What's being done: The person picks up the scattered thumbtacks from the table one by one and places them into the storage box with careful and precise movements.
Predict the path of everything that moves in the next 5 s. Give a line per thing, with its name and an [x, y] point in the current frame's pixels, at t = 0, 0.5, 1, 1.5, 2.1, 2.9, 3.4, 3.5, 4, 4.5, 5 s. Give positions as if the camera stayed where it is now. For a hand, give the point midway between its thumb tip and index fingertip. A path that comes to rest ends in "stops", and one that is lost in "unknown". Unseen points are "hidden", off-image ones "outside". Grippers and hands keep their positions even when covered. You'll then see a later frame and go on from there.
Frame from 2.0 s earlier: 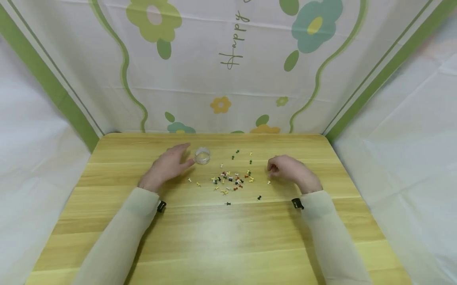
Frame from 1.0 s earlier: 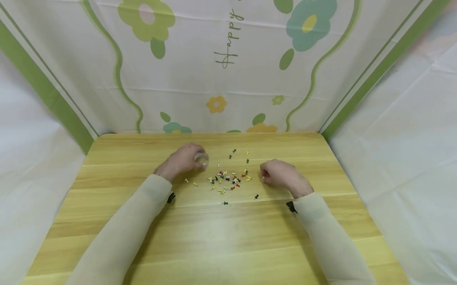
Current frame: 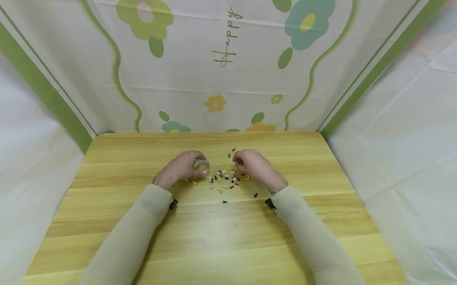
white thumbtack: [234, 163] [216, 163] hidden hidden hidden hidden hidden hidden hidden hidden hidden
yellow thumbtack: [247, 152] [247, 152] [247, 152] hidden hidden [246, 151] [245, 151] [244, 150] [234, 151] [225, 156] [215, 160]
right hand: [235, 164] [216, 164] [205, 165] [222, 155] [238, 147] [246, 151] [245, 152] [243, 152] [234, 153] [225, 158] [215, 162]

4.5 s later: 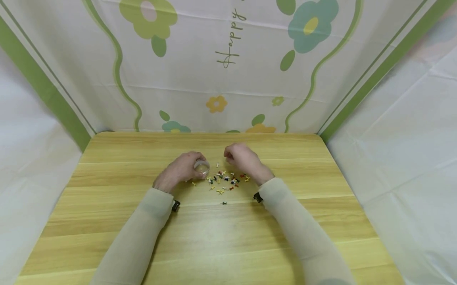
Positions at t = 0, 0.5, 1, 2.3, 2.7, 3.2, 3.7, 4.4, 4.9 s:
yellow thumbtack: [226, 158] [215, 161] hidden hidden hidden hidden hidden hidden hidden
green thumbtack: [233, 151] [233, 151] [233, 151] hidden [232, 151] [232, 150] [230, 150] [220, 153] [212, 158]
right hand: [226, 159] [215, 163] [204, 168] [229, 153] [234, 150] [234, 151] [230, 152] [220, 154] [211, 160]

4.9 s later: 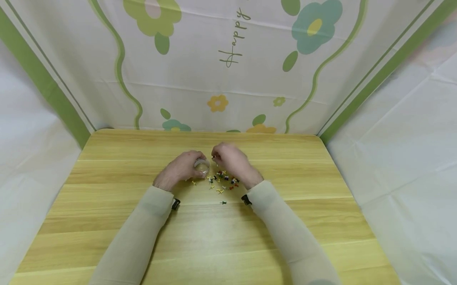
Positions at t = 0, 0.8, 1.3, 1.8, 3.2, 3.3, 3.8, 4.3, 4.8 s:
green thumbtack: [247, 161] [247, 161] hidden hidden [241, 160] [239, 160] [229, 160] [217, 161] hidden
right hand: [212, 160] [207, 165] [224, 160] [240, 159] [241, 160] [239, 160] [228, 162] [217, 163] [205, 166]

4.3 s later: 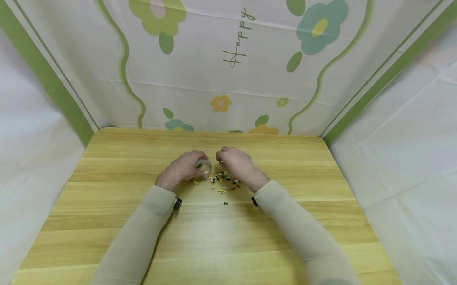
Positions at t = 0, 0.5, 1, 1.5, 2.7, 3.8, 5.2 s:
right hand: [219, 163] [207, 166] [210, 164] [218, 160] [231, 156] [230, 161] [207, 166]

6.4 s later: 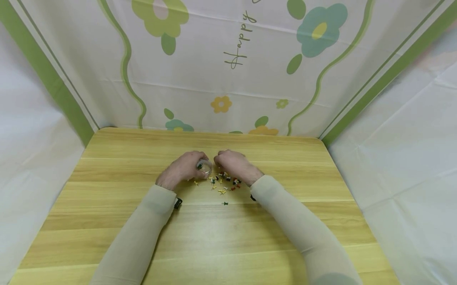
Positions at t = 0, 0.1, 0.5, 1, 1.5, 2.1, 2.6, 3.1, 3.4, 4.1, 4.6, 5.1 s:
yellow thumbtack: hidden hidden hidden hidden hidden hidden hidden [225, 172] [224, 172] [223, 169] [216, 166] [206, 166]
right hand: [218, 169] [219, 169] [219, 164] [214, 162] [207, 166] [216, 165] [224, 170] [226, 174] [227, 174] [222, 171] [215, 168] [207, 169]

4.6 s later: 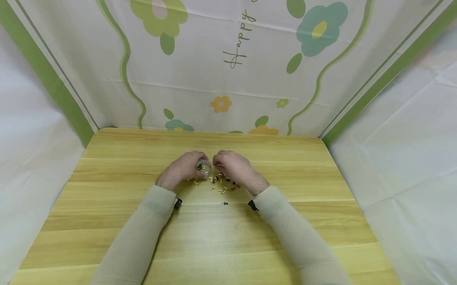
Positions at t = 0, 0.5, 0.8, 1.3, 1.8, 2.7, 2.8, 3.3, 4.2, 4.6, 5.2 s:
yellow thumbtack: [216, 166] [206, 166] hidden hidden hidden hidden hidden hidden hidden hidden hidden
green thumbtack: [226, 203] [226, 203] [226, 203] [226, 203] [226, 203] [225, 202] [224, 201] [220, 192] [211, 168] [208, 166] hidden
right hand: [215, 168] [207, 169] [209, 170] [218, 177] [221, 191] [226, 206] [226, 205] [221, 194] [209, 171] [207, 168] [219, 168]

